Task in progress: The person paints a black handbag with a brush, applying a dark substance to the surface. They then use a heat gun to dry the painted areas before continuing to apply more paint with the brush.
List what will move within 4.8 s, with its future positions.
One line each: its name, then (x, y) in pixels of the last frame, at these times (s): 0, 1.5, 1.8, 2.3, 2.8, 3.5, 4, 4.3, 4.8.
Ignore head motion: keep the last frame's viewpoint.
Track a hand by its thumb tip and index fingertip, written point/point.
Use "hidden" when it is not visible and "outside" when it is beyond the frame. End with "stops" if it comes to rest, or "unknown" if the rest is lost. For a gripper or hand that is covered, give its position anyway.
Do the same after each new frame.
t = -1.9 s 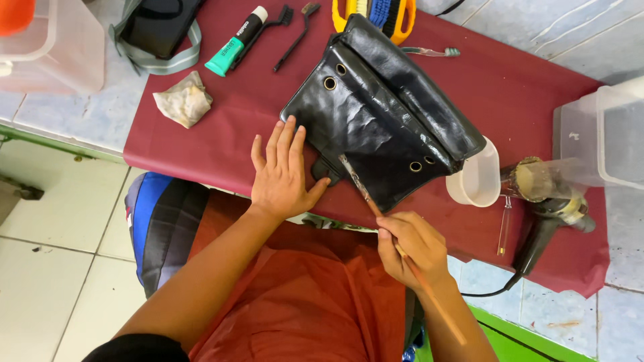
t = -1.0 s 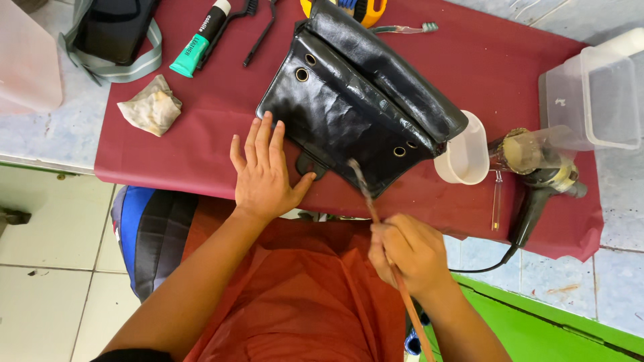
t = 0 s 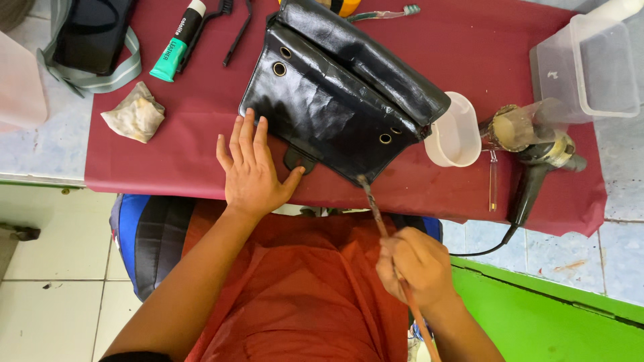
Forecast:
long wooden paintbrush: (399, 276) (310, 190) (299, 179) (300, 184) (303, 184) (299, 167) (305, 164) (309, 198) (345, 229)
left hand: (303, 170)/(261, 118) (302, 164)/(222, 129) (301, 165)/(224, 128) (302, 168)/(228, 126) stops
right hand: (390, 244)/(386, 247) (291, 176)/(286, 174) (281, 166)/(275, 164) (282, 168)/(275, 170) (283, 164)/(274, 165) (282, 151)/(275, 148) (288, 147)/(281, 141) (291, 174)/(286, 180) (326, 199)/(321, 202)

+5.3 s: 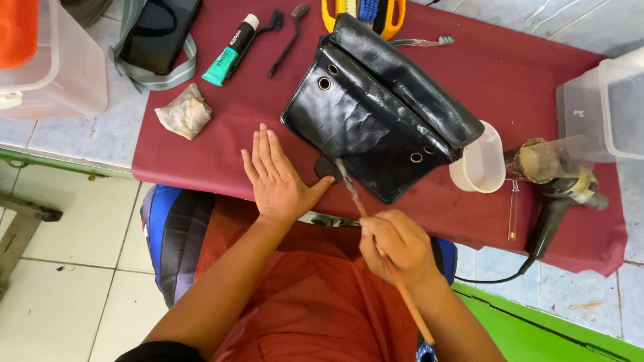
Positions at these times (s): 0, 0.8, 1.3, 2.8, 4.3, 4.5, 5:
long wooden paintbrush: (384, 253) (403, 272) (400, 242) (410, 250) (409, 228) (402, 226) (420, 240)
left hand: (331, 182)/(271, 132) (327, 181)/(271, 132) (328, 181)/(273, 132) (317, 175)/(275, 133) (297, 167)/(273, 135) stops
right hand: (368, 225)/(360, 222) (386, 245)/(380, 241) (382, 221)/(373, 220) (394, 230)/(384, 233) (390, 208)/(382, 212) (382, 206)/(374, 211) (405, 219)/(394, 221)

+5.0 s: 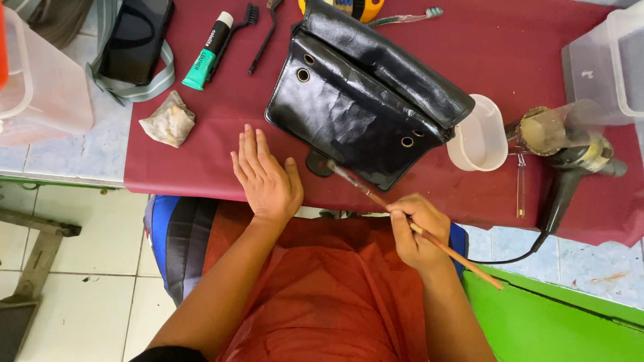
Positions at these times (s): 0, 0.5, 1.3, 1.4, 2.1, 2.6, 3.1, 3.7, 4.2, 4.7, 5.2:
long wooden paintbrush: (415, 226) (404, 236) (402, 254) (395, 248) (452, 300) (463, 270) (449, 275) (450, 265) (456, 275) (451, 272) (465, 255)
left hand: (290, 161)/(259, 132) (306, 165)/(263, 129) stops
right hand: (397, 206)/(387, 209) (385, 215)/(375, 216) (386, 232)/(378, 230) (378, 229)/(375, 226) (438, 270)/(428, 266) (453, 253)/(444, 249) (436, 257)/(432, 254) (440, 247)/(434, 244) (443, 255)/(436, 253) (435, 247)/(428, 248) (454, 225)/(449, 223)

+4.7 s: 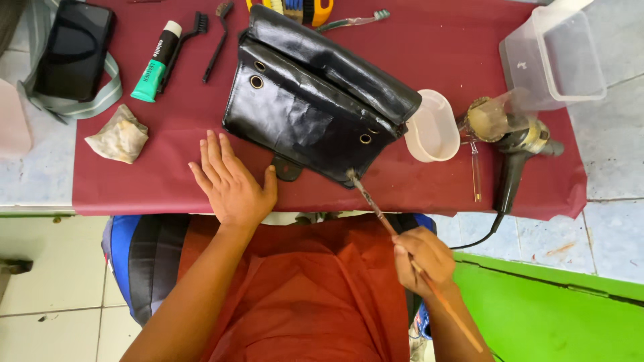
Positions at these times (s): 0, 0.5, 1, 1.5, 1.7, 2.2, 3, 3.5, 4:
long wooden paintbrush: (415, 262) (422, 244) (360, 231) (599, 264) (623, 200) (566, 183) (359, 236) (363, 237) (351, 236)
right hand: (398, 240)/(392, 242) (410, 216)/(407, 215) (345, 208)/(338, 207) (616, 260)/(604, 260) (607, 179)/(596, 176) (565, 163)/(552, 165) (341, 215)/(336, 207) (342, 208)/(338, 208) (339, 217)/(335, 214)

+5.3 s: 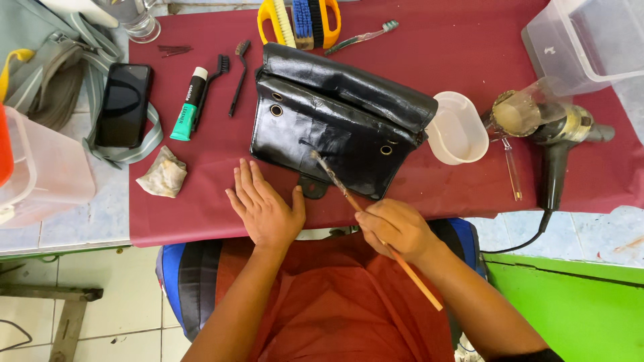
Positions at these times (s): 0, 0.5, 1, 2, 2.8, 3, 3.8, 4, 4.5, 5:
long wooden paintbrush: (376, 231) (361, 217) (385, 230) (379, 223) (411, 232) (415, 233) (401, 241) (429, 251) (454, 279) outside
right hand: (364, 223)/(357, 216) (350, 212)/(345, 204) (372, 220)/(367, 211) (364, 213)/(358, 206) (399, 222)/(393, 218) (404, 223)/(397, 217) (385, 227)/(379, 224) (413, 235)/(407, 233) (436, 255)/(428, 257) outside

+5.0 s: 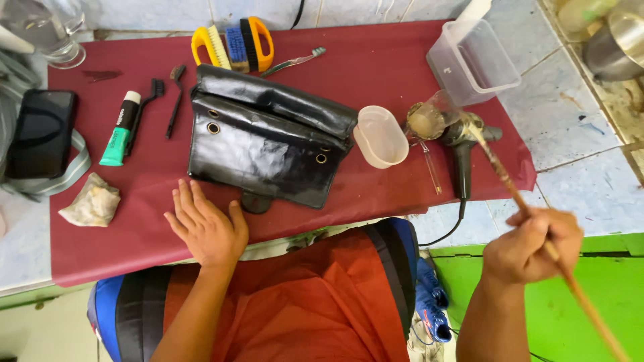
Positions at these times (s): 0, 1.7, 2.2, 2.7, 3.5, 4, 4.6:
long wooden paintbrush: (548, 246) hidden (478, 128) stops
black heat gun: (462, 139) hidden hidden (320, 235) (332, 234) (317, 229) (356, 237)
left hand: (234, 205)/(191, 183) (182, 321)/(165, 300) (184, 192)/(172, 173) (196, 189)/(179, 167) (178, 184)/(179, 170) (174, 189)/(178, 176) (173, 186)/(178, 175)

